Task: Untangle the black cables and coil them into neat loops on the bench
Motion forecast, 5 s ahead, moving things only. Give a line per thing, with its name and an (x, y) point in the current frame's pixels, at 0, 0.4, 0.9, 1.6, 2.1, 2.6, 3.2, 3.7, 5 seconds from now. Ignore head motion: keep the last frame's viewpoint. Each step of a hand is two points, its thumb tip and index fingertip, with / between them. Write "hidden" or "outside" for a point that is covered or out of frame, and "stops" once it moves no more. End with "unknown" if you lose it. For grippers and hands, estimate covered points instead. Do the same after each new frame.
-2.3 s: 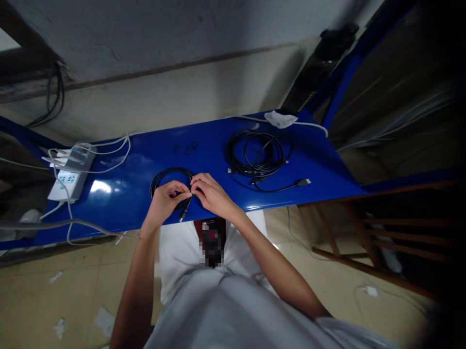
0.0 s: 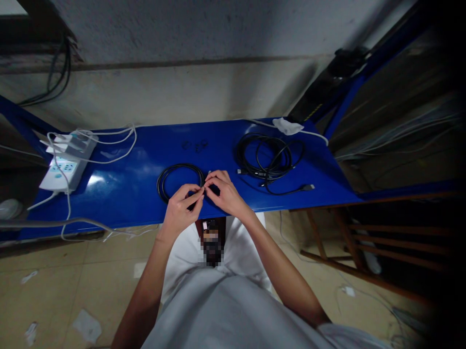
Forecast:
left hand: (202, 197)/(209, 190) (201, 196)/(209, 190) (204, 188)/(205, 190) (202, 187)/(203, 190) (205, 188)/(203, 188) (199, 192)/(202, 193) (194, 209)/(196, 210) (179, 207)/(180, 206) (181, 203)/(184, 205)
right hand: (206, 187)/(205, 189) (205, 188)/(204, 192) (205, 188)/(205, 190) (207, 188)/(204, 189) (207, 188)/(205, 189) (204, 192)/(204, 194) (196, 205)/(193, 202) (186, 205)/(178, 204) (189, 141)/(189, 145)

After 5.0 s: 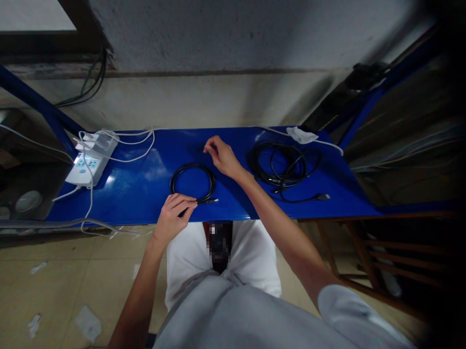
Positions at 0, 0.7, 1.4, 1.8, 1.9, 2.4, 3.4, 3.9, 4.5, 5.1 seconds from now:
black twist tie: (205, 151) (204, 155) (200, 158) (201, 161) (202, 163) (202, 165) (201, 159) stops
left hand: (195, 204)/(198, 207) (204, 159)/(205, 150) (200, 160)/(201, 156) (201, 162)/(201, 161) (201, 164)/(202, 162) (201, 167)/(200, 163) (201, 161)/(198, 160) stops
right hand: (207, 145)/(206, 149) (203, 155)/(202, 159) (201, 158)/(201, 160) (202, 160)/(203, 162) (203, 161)/(204, 163) (205, 165)/(203, 166) (205, 166)/(202, 157) (203, 163)/(203, 160) stops

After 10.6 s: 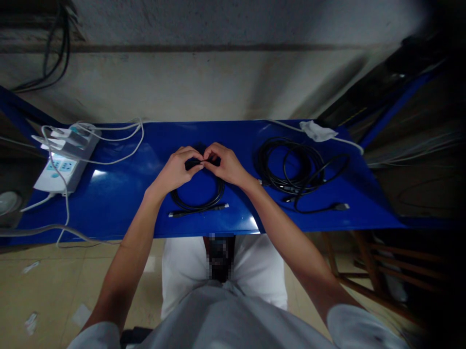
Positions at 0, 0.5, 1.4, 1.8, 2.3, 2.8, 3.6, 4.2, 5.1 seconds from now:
loosely looped black cable: (301, 172) (301, 172) (301, 172) (301, 172) (301, 172) (301, 172) (298, 173) (301, 174) (216, 178)
left hand: (203, 165)/(203, 163) (202, 160)/(203, 164) (202, 162)/(202, 164) (199, 165)/(202, 165) (207, 164)/(213, 159) (328, 230)/(339, 200) (303, 201)/(298, 193) (326, 182)/(323, 172) (232, 214)/(231, 185)
right hand: (204, 162)/(204, 161) (202, 162)/(207, 165) (201, 165)/(204, 167) (220, 242)/(212, 240) (224, 247)/(225, 223) (232, 233)/(225, 222) (242, 234)/(238, 236) (240, 238)/(236, 236) (230, 234)/(228, 232)

